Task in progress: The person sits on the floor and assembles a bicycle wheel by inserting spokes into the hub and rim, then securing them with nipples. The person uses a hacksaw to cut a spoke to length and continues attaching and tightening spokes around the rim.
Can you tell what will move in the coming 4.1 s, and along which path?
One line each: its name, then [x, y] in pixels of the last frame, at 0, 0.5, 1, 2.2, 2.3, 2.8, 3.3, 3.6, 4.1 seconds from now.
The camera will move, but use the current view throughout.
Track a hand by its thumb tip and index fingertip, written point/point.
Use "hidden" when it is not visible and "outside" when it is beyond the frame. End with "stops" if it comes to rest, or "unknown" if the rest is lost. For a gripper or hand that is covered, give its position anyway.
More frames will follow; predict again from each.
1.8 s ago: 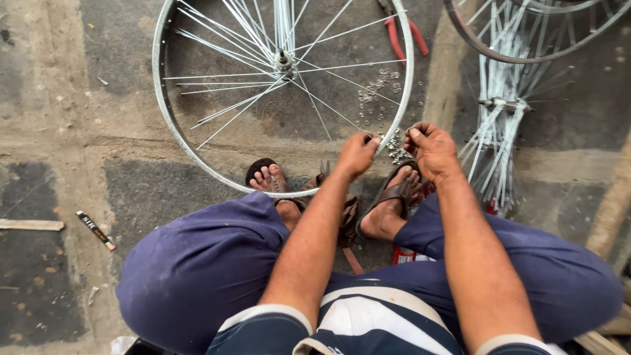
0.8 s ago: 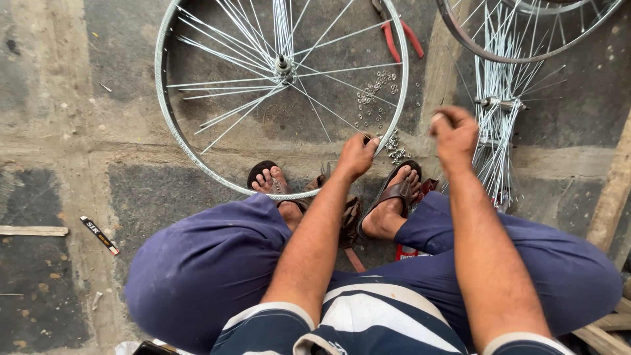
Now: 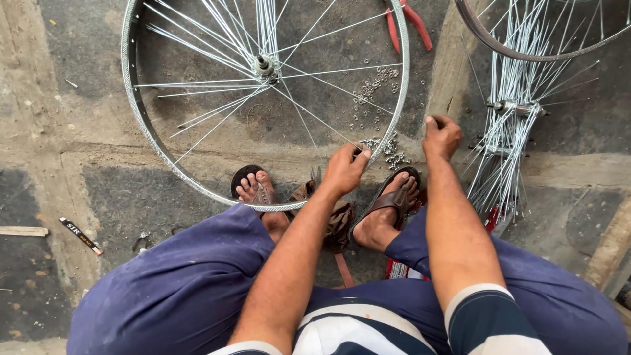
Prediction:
silver bicycle wheel with partly laced spokes: [265, 70] [269, 73] [270, 60] [266, 57] [265, 58] [268, 53] [273, 54] [268, 53] [274, 51]
left hand: [371, 150]/[366, 153] [371, 149]/[356, 172] [388, 143]/[388, 129] [383, 141]/[387, 133] [383, 140]/[386, 134] [380, 139]/[377, 131] [357, 147]/[353, 141] [361, 134]/[357, 132] [364, 131]/[360, 130]
right hand: [429, 120]/[434, 117] [423, 114]/[428, 115] [399, 132]/[397, 131] [389, 141]/[391, 134] [390, 139]/[391, 135] [399, 131]/[403, 126] [403, 124]/[409, 119] [391, 142]/[397, 133] [379, 152]/[389, 142]

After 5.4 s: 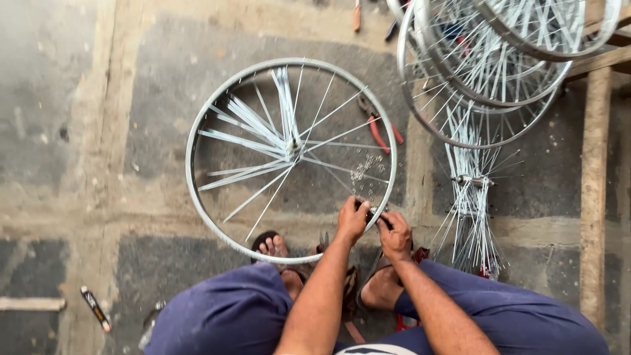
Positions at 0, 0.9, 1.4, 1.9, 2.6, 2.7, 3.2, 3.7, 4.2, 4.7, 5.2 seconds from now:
silver bicycle wheel with partly laced spokes: [292, 158] [292, 156] [292, 156] [291, 147] [290, 146] [290, 148] [288, 151] [290, 150] [292, 147] [290, 145] [291, 141]
left hand: [367, 203]/[364, 202] [368, 202]/[366, 204] [369, 200]/[365, 203] [362, 191]/[367, 201] [362, 189]/[365, 201] [362, 189]/[366, 201] [364, 193]/[367, 204] [374, 204]/[367, 207] [368, 198]/[357, 190] [371, 198]/[360, 188] [366, 190]/[352, 185]
right hand: [380, 220]/[383, 213] [379, 218]/[382, 213] [380, 217]/[384, 210] [381, 217]/[382, 211] [381, 215]/[382, 210] [381, 216]/[383, 209] [380, 216]/[381, 210] [378, 216]/[380, 205] [374, 200]/[377, 199] [374, 197]/[376, 196] [376, 191]/[379, 188]

